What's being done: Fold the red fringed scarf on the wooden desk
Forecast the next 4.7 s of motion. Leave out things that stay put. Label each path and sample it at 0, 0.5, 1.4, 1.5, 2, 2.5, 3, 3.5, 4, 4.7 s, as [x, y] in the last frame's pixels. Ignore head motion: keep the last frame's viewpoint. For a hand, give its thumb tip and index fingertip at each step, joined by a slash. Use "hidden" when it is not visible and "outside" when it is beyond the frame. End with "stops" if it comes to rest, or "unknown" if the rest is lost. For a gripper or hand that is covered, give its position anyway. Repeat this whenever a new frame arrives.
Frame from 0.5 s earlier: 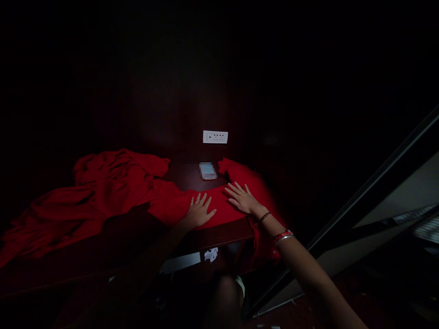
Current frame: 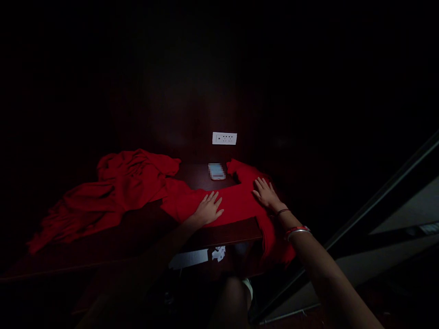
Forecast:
red fringed scarf: [202, 205] [188, 206] [179, 212] [181, 212] [184, 207] stops
left hand: [222, 210]/[221, 199] [157, 200]/[162, 188] [127, 207]/[128, 202] [149, 209]/[151, 203] [193, 215]/[197, 212] [192, 214]/[199, 209] [168, 222]/[175, 223] [159, 224]/[169, 222] [175, 191]/[178, 189] [171, 195]/[172, 192]
right hand: [253, 192]/[255, 182] [205, 206]/[206, 194] [216, 205]/[214, 196] [211, 209]/[207, 202] [213, 221]/[208, 218] [216, 221]/[211, 220] [216, 221]/[212, 223] [217, 227]/[211, 225] [215, 214]/[211, 217] [211, 203]/[213, 193]

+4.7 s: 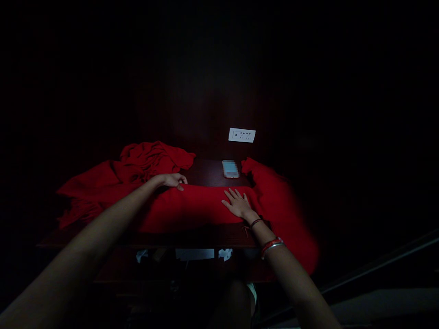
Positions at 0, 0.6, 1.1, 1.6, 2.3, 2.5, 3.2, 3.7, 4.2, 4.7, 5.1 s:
red fringed scarf: [195, 206] [197, 198] [197, 199] [198, 200] [200, 203] [201, 201] [202, 200] [202, 205] [205, 203] stops
left hand: [184, 188]/[185, 186] [197, 214]/[206, 207] unknown
right hand: [223, 201]/[225, 191] [233, 204]/[236, 193] [233, 212]/[236, 201] [227, 223]/[223, 214] [229, 220]/[227, 221] [230, 220]/[224, 218] [224, 220]/[223, 222] [220, 215]/[216, 211] [215, 205]/[219, 193] [226, 199]/[229, 190] [222, 196]/[224, 188]

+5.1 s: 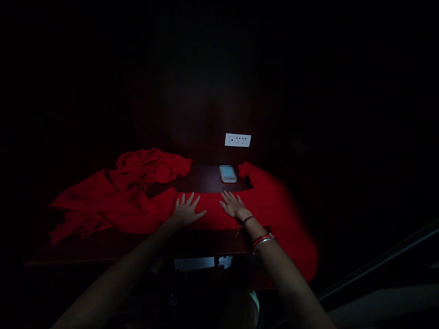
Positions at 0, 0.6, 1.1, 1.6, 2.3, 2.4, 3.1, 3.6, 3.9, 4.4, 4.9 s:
red fringed scarf: [206, 210] [212, 209] [211, 210] [211, 210] [200, 211] [201, 210] [193, 208] stops
right hand: [220, 201]/[222, 193] [239, 214]/[239, 204] [263, 207]/[265, 196] [269, 203]/[278, 195] [216, 211]/[217, 201] unknown

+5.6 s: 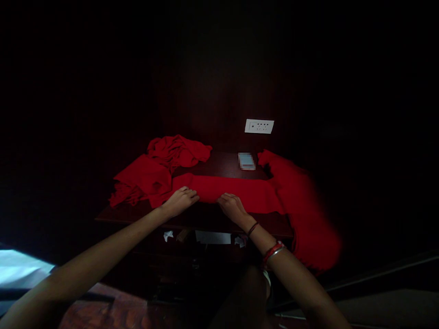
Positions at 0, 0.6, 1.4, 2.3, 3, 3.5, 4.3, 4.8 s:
red fringed scarf: [213, 190] [213, 192] [215, 195] [216, 195] [218, 196] [220, 196] [224, 195] [224, 195]
left hand: [193, 200]/[196, 200] [193, 205]/[196, 207] [185, 212]/[200, 209] [214, 198]/[207, 185] [214, 190]/[212, 181] unknown
right hand: [220, 203]/[218, 205] [223, 209]/[220, 209] [235, 213]/[226, 211] [225, 200]/[228, 188] [226, 191]/[227, 181] [244, 189]/[248, 181] [272, 197]/[272, 188] [275, 190]/[275, 179]

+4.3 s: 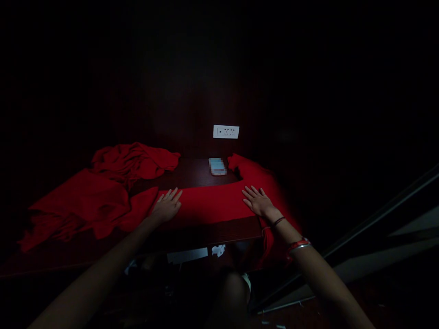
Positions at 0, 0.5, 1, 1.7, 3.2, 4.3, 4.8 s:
red fringed scarf: [195, 205] [195, 205] [194, 204] [194, 205] [174, 206] [181, 206] [186, 206]
left hand: [178, 203]/[180, 192] [178, 203]/[181, 193] [178, 203]/[183, 194] [179, 202]/[181, 192] [105, 187]/[108, 177] unknown
right hand: [244, 200]/[242, 191] [245, 193]/[245, 182] [262, 187]/[265, 178] [240, 194]/[240, 184] unknown

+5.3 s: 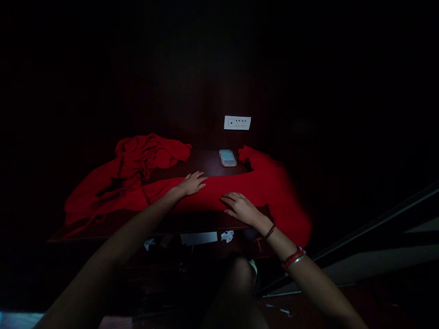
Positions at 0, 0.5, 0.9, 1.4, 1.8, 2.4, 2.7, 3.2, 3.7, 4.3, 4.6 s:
red fringed scarf: [199, 194] [198, 193] [197, 192] [196, 192] [195, 192] [198, 184] [234, 170] [220, 181] [195, 183] [189, 182] [196, 191]
left hand: [205, 185]/[207, 178] [195, 176]/[197, 178] [194, 177]/[196, 177] [194, 178]/[194, 178] [191, 178]/[192, 178] [203, 162]/[206, 162] [241, 148]/[244, 147] [240, 179]/[243, 172] [158, 194]/[161, 178] [159, 152]/[164, 150] [162, 175]/[170, 169]
right hand: [224, 209]/[220, 198] [216, 207]/[214, 206] [211, 205]/[210, 205] [208, 208]/[203, 206] [205, 208]/[204, 208] [222, 188]/[213, 183] [269, 180]/[262, 169] [285, 194]/[281, 184] [236, 185]/[229, 175] [247, 188]/[242, 176] [245, 186]/[240, 178]

